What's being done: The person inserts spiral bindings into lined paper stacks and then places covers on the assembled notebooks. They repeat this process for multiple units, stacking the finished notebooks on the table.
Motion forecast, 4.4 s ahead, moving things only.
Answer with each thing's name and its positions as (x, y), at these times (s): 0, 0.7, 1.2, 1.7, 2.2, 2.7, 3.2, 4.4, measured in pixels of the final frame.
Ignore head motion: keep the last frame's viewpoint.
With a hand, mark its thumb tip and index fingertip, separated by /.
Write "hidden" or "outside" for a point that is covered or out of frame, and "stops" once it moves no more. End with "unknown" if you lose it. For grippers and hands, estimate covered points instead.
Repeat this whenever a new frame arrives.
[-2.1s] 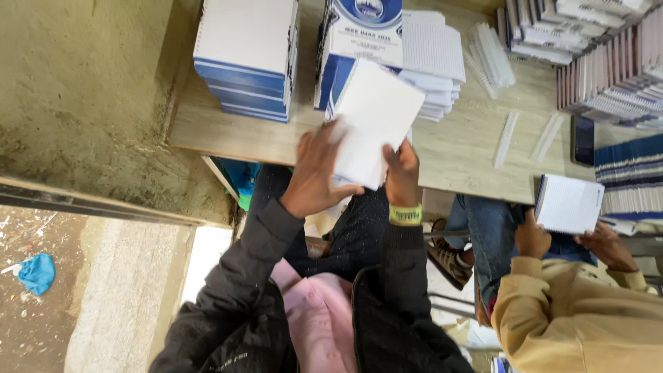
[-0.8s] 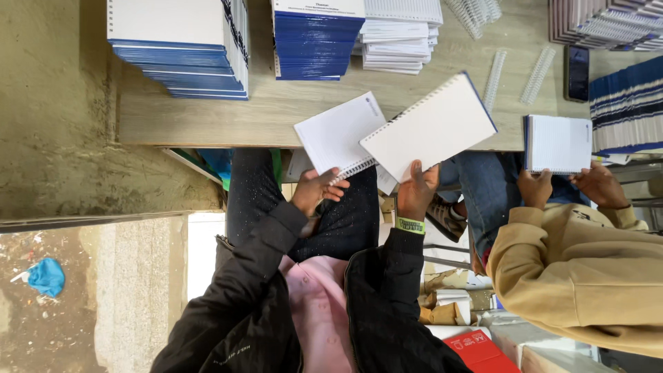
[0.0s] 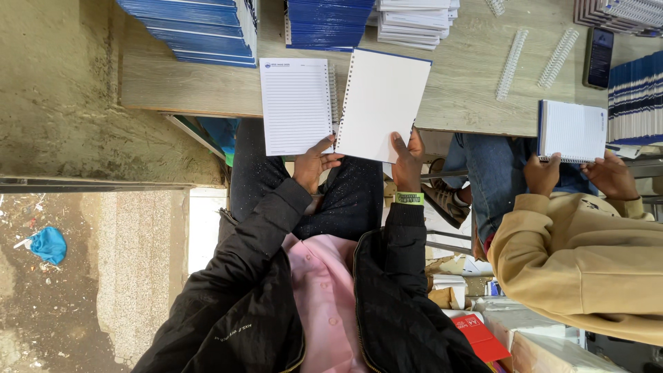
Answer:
lined spiral notebook: (296, 106) (298, 105) (360, 115) (353, 120) (351, 138) (384, 185) hidden hidden
white and blue notebook covers: (383, 105) (367, 115) (416, 105) hidden hidden hidden hidden hidden
left hand: (334, 138)/(335, 138) (334, 138)/(322, 137) (353, 179)/(360, 171) (330, 152)/(322, 143) (322, 152)/(319, 143) (354, 119)/(361, 106) (325, 93)/(328, 88) (346, 129)/(350, 128)
right hand: (396, 131)/(399, 119) (382, 134)/(380, 138) (390, 144)/(385, 126) (396, 163)/(398, 162) (390, 170)/(371, 164) (399, 218)/(397, 200) outside outside

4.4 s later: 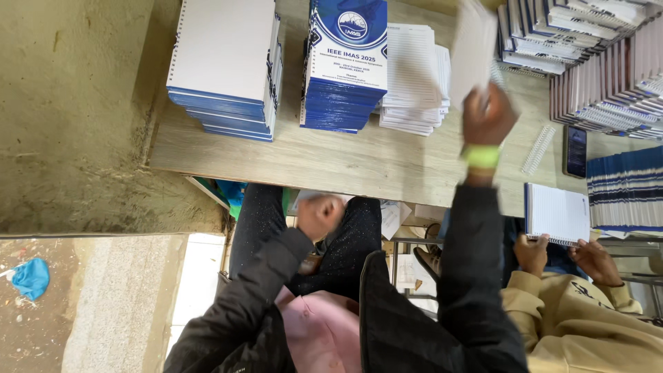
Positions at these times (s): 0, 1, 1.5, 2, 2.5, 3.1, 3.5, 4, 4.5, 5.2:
punched lined paper stack: (472, 52) (352, 171) (361, 171) (352, 197) (357, 170) (358, 174) (326, 185) (331, 186) (332, 185) (339, 185)
white spiral binding coil: (498, 149) (498, 149) (498, 149) (498, 149) (498, 149) (498, 149) (498, 138) (466, 139) (459, 109) (461, 151)
left hand: (344, 198)/(347, 197) (329, 167)/(326, 156) (323, 180)/(338, 174) (330, 189)/(307, 167) (326, 157)/(327, 154) (323, 186)/(327, 188) (300, 202)/(303, 202) (304, 200)/(309, 202) (304, 199)/(308, 202) (311, 202)/(314, 201)
right hand: (465, 89)/(466, 103) (363, 182)/(360, 168) (385, 185)/(380, 167) (377, 207)/(380, 190) (387, 173)/(389, 164) (400, 180)/(391, 172) (496, 156)/(504, 157) (468, 165)/(484, 167) (456, 130)/(480, 118) (453, 177)/(492, 158)

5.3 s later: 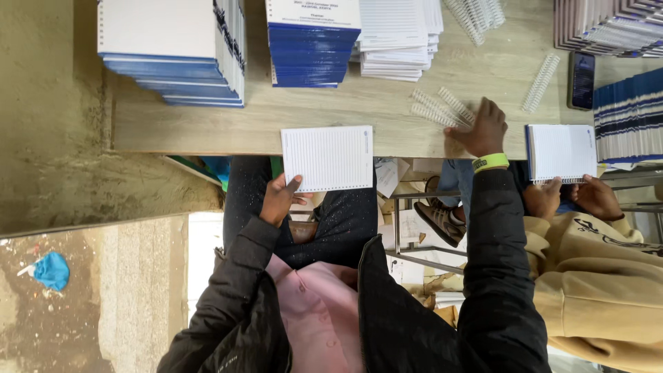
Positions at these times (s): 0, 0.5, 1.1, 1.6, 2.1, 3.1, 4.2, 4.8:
punched lined paper stack: (327, 159) (331, 151) (330, 136) (329, 138) (329, 140) (324, 138) (315, 141) (326, 138)
white spiral binding coil: (458, 107) (484, 76) (308, 194) (307, 187) (335, 177) (325, 177) (324, 186) (358, 178)
white spiral binding coil: (437, 111) (432, 131) stops
left hand: (299, 174)/(304, 173) (304, 171)/(305, 167) (305, 157)/(308, 158) (309, 160)/(311, 159) (312, 169)/(310, 158) (306, 166)/(304, 169) (296, 161)/(296, 177) (280, 161)/(292, 158)
right hand: (446, 131)/(485, 99) (494, 99)/(492, 85) (311, 180)/(315, 175) (313, 173)/(321, 175) (328, 169)/(326, 182) (355, 157)/(349, 165) (335, 169)/(337, 185) (372, 135)/(365, 137)

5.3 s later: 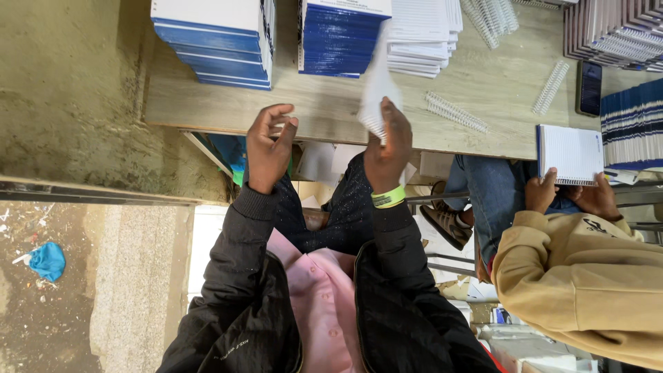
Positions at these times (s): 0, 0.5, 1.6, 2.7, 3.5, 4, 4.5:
punched lined paper stack: (377, 85) (349, 114) (349, 114) (354, 122) (325, 129) stops
white and blue notebook covers: hidden hidden (364, 112) (431, 140) (403, 140) (391, 142) (387, 149)
white spiral binding coil: (373, 126) (360, 147) (360, 147) (355, 152) (363, 127) (360, 134) (361, 137)
left hand: (292, 120)/(286, 104) (224, 61)/(235, 28) (343, 97)/(339, 73) (334, 158)/(337, 159) (349, 166)/(346, 166) stops
right hand: (375, 124)/(381, 106) (373, 45)/(376, 9) (385, 113)/(385, 100) (437, 154)/(457, 140) (415, 142)/(417, 142) (405, 142)/(405, 143) (403, 155)/(402, 159)

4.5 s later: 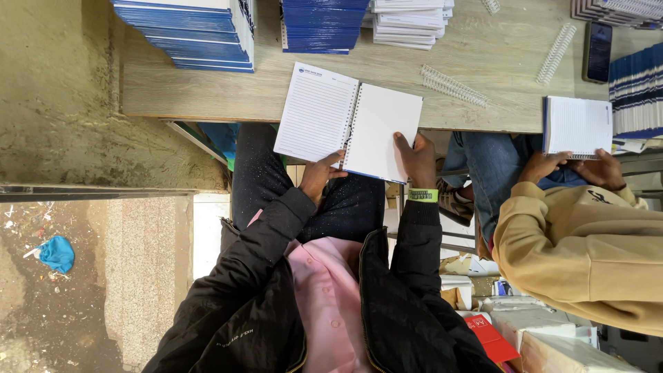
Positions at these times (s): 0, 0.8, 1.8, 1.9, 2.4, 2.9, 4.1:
punched lined paper stack: (316, 114) (308, 109) (313, 113) (336, 121) (380, 125) (313, 113) (312, 116)
white and blue notebook covers: (382, 133) (372, 136) (373, 131) (384, 130) (438, 96) hidden hidden
white spiral binding coil: (351, 124) (342, 125) (350, 121) (368, 138) (401, 175) (337, 143) (326, 150)
left hand: (344, 151)/(336, 152) (334, 142)/(321, 140) (339, 146)/(332, 141) (348, 165)/(347, 147) (353, 189)/(350, 168) (307, 152)/(289, 141) (289, 140)/(293, 140)
right hand: (399, 138)/(399, 142) (386, 141)/(385, 148) (389, 140)/(386, 143) (394, 142)/(389, 137) (369, 153)/(366, 142) (349, 143)/(344, 143) (346, 132)/(346, 139)

